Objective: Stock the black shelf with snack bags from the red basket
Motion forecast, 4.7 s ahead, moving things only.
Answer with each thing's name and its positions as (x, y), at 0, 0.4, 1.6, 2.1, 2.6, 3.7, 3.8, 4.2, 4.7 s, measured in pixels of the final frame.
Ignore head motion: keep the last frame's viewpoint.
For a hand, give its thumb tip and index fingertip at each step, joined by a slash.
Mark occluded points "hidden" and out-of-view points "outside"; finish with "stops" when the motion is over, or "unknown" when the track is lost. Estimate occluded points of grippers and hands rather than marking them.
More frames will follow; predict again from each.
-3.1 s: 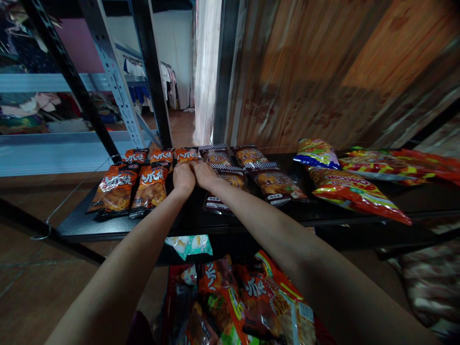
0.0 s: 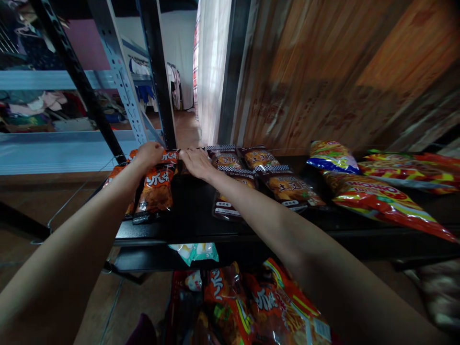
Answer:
orange snack bag with white lettering: (201, 332) (201, 332) outside outside outside (241, 324) (242, 326) (247, 340) outside
left hand: (162, 149)/(164, 153) (194, 245)/(208, 235) (215, 339)/(214, 338) (217, 321)/(217, 311) (221, 306)/(216, 304) unknown
right hand: (181, 152)/(179, 155) (238, 209)/(226, 189) (223, 342)/(224, 334) (234, 318)/(233, 311) (237, 302)/(236, 296) outside outside outside (275, 306)/(270, 286)

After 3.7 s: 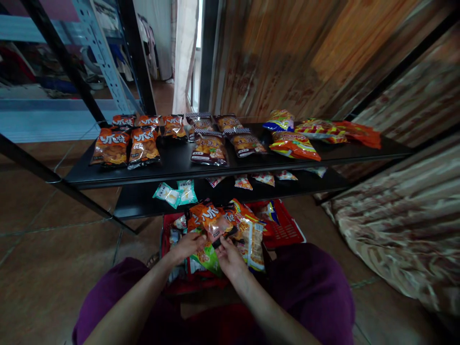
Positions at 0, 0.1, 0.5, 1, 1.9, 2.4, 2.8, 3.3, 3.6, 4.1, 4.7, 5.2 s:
orange snack bag with white lettering: (211, 222) (211, 219) (214, 225) (217, 228) (224, 224) (225, 221) (225, 221) (226, 220) (227, 220) (223, 222) (224, 222) (227, 220)
right hand: (218, 236)/(223, 239) (215, 237)/(219, 242) (213, 249)/(219, 251) (230, 206)/(229, 200) (228, 196)/(230, 201) (231, 193)/(233, 197) (231, 193)/(233, 198) (231, 193)/(234, 196) (232, 195)/(234, 197) (231, 194)/(232, 196) stops

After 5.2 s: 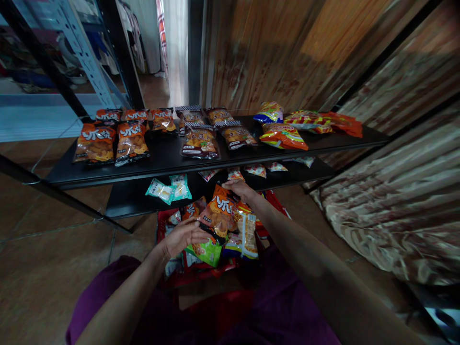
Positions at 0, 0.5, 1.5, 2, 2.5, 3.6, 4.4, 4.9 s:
orange snack bag with white lettering: (219, 212) (210, 226) (198, 229) (194, 225) (192, 221) (201, 217) (205, 215) (200, 220)
left hand: (200, 223)/(204, 224) (203, 218)/(204, 213) (189, 207)/(193, 206) (182, 205)/(189, 204) (178, 205)/(185, 204) (191, 207)/(190, 200) (196, 213)/(190, 203) (188, 205)/(198, 206)
right hand: (221, 186)/(224, 187) (204, 197)/(205, 199) (204, 198)/(205, 200) (210, 205)/(205, 211) (208, 233)/(204, 235) (219, 230)/(219, 230) (218, 227)/(215, 222) (203, 246)/(194, 239)

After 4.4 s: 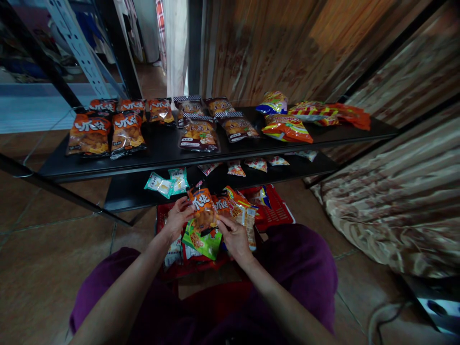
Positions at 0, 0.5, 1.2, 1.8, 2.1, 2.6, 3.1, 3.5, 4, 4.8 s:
orange snack bag with white lettering: (203, 209) (199, 214) (196, 216) (199, 216) (203, 218) (201, 216) (200, 213) (203, 207) (207, 203) (213, 212)
left hand: (195, 207)/(189, 197) (186, 199)/(197, 200) (179, 197)/(192, 197) (179, 194)/(192, 194) (189, 197)/(188, 200) (186, 195)/(184, 204) (181, 193)/(182, 197) (186, 197)/(188, 197) (203, 216)/(201, 205) (207, 223)/(209, 213)
right hand: (216, 222)/(214, 217) (201, 240)/(193, 233) (215, 226)/(213, 221) (213, 227)/(211, 222) (216, 224)/(218, 220) (215, 224)/(218, 221) (215, 227)/(218, 218) (216, 222)/(221, 214) (219, 222)/(223, 212) (224, 189)/(229, 196)

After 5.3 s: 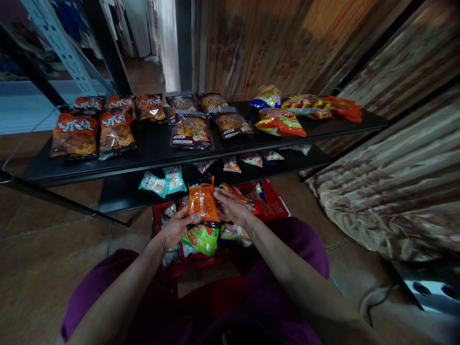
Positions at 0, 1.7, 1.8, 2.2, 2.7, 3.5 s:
orange snack bag with white lettering: (203, 205) (203, 205) (203, 206) (204, 210) (199, 221) (195, 218)
left hand: (198, 216)/(199, 207) (197, 213)/(201, 204) (202, 220)/(204, 207) (197, 216)/(200, 211) (184, 201)/(185, 203) (186, 207)/(189, 205)
right hand: (213, 194)/(213, 192) (211, 217)/(210, 207) (213, 216)/(207, 211) (215, 218)/(213, 216) (212, 231)/(207, 229) (207, 231)/(206, 225)

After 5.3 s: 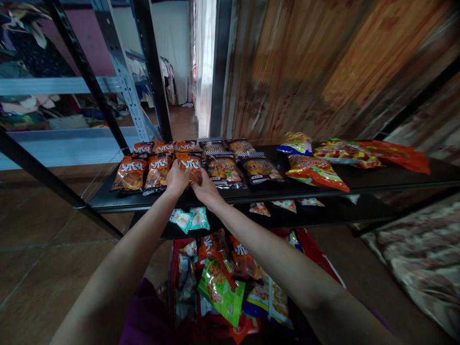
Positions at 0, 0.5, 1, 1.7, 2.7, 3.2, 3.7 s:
right hand: (191, 182)/(196, 167) (192, 182)/(196, 167) (194, 182)/(194, 167) (194, 182)/(193, 170) (139, 156)/(141, 146) (140, 153)/(144, 148) (135, 155)/(143, 151)

